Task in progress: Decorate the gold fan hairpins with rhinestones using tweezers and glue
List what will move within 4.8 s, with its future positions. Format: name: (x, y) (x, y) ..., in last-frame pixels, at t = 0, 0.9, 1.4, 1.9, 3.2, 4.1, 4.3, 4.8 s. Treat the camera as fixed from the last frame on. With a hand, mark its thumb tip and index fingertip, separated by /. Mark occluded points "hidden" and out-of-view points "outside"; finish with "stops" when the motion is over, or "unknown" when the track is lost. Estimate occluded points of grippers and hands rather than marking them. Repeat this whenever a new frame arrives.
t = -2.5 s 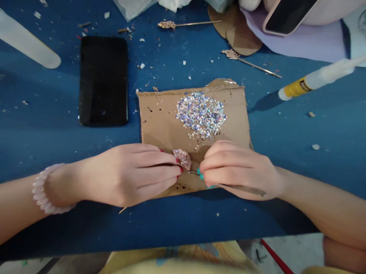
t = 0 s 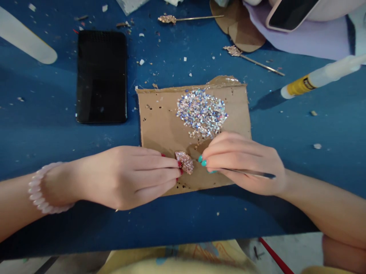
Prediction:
metal tweezers: (234, 170) (235, 174) (234, 178) (234, 176) (233, 176) (235, 177) stops

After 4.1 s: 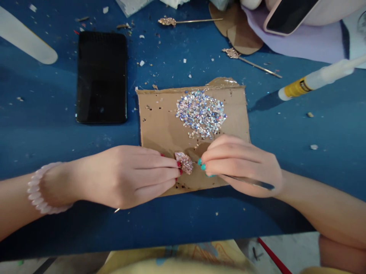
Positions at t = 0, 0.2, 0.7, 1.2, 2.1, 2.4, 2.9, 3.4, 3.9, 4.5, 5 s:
gold fan hairpin with rhinestones: (183, 163) (183, 163) (183, 162) (183, 162) (183, 163) (183, 162) (185, 159) (181, 162) (176, 153) (146, 87) (182, 135)
metal tweezers: (233, 177) (233, 177) (233, 179) (232, 179) (232, 177) (231, 174) (246, 149) (240, 131) (235, 130) (228, 136) (229, 134)
left hand: (165, 190)/(173, 182) (164, 190)/(173, 182) (165, 191)/(173, 182) (165, 190)/(174, 182) (165, 190)/(174, 183) (165, 189)/(173, 182) (163, 186)/(174, 182) (157, 165)/(153, 160) (136, 155)/(139, 151) (146, 149)/(139, 144) (131, 136)/(132, 129)
right hand: (212, 167)/(206, 177) (212, 166)/(206, 176) (211, 169)/(204, 176) (211, 169)/(205, 175) (212, 165)/(203, 176) (213, 162)/(205, 174) (221, 152)/(215, 156) (227, 137)/(219, 132) (221, 138)/(213, 131) (214, 146)/(207, 139) (215, 143)/(207, 136)

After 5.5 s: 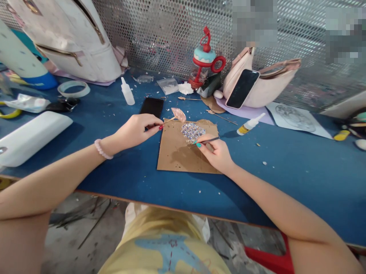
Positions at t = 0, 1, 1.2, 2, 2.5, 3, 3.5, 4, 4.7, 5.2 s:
gold fan hairpin with rhinestones: (178, 115) (170, 108) (164, 103) (163, 102) (163, 104) (152, 92) (161, 105) (162, 107) (167, 107) (161, 104)
left hand: (161, 127)/(163, 127) (168, 136)/(168, 136) (163, 131)/(163, 131) (164, 131)/(163, 132) (165, 132)/(161, 133) (162, 125)/(159, 127) (162, 132)/(160, 134) stops
right hand: (198, 143)/(195, 145) (188, 159)/(182, 156) stops

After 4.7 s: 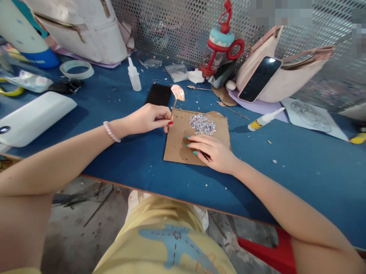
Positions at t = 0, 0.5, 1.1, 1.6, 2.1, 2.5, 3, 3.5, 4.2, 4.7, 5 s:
gold fan hairpin with rhinestones: (177, 94) (172, 90) (171, 91) (170, 90) (166, 89) (167, 90) (170, 91) (159, 91) (161, 107) (157, 108) (155, 110)
left hand: (172, 122)/(170, 125) (172, 120)/(170, 124) (171, 122)/(169, 124) (169, 122)/(164, 124) (169, 123)/(163, 123) (170, 123)/(163, 123) (170, 125)/(164, 123) (183, 129)/(176, 128) (193, 144)/(185, 143) (194, 145)/(189, 143) (194, 144)/(190, 146)
right hand: (197, 150)/(189, 148) (197, 150)/(188, 148) (197, 151)/(188, 148) (197, 151)/(188, 148) (197, 151)/(188, 148) (197, 151)/(188, 149) (197, 150)/(188, 148) (192, 179)/(187, 148) (191, 157)/(191, 157) (193, 155)/(191, 155) (194, 154)/(191, 156)

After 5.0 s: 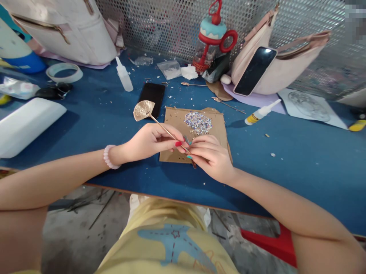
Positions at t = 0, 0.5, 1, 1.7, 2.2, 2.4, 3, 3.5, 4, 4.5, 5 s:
gold fan hairpin with rhinestones: (145, 111) (142, 115) (140, 123) (135, 131) (137, 127) (137, 128) (139, 134) (138, 144) (144, 138) (143, 135) (140, 133)
left hand: (187, 144)/(184, 145) (185, 146)/(185, 148) (183, 146)/(185, 148) (183, 149)/(183, 151) (185, 147)/(182, 150) (184, 148)/(182, 150) (183, 150)/(183, 153) (183, 152)/(183, 154) (186, 156)/(179, 156) (186, 153)/(180, 155) (185, 151)/(179, 154)

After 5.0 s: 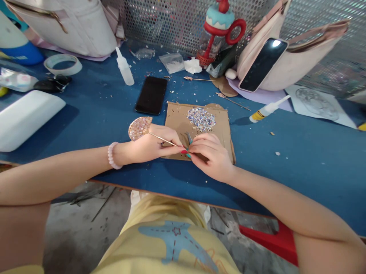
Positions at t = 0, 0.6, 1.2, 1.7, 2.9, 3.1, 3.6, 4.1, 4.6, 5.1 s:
gold fan hairpin with rhinestones: (141, 129) (140, 128) (140, 126) (143, 120) (144, 121) (143, 120) (142, 116) (147, 112) (149, 112) (144, 107)
left hand: (188, 148)/(182, 151) (186, 146)/(182, 150) (185, 145)/(181, 148) (181, 131)/(176, 149) (181, 133)/(177, 151) (181, 132)/(178, 150) (180, 127)/(180, 148) (182, 126)/(174, 149) (180, 128)/(168, 150) (175, 117)/(169, 141)
right hand: (189, 152)/(187, 154) (190, 151)/(188, 153) (191, 151)/(188, 153) (192, 150)/(190, 154) (194, 150)/(191, 153) (193, 149)/(191, 154) (200, 146)/(195, 150) (223, 117)/(220, 119) (234, 110)/(235, 114) (231, 115)/(229, 114)

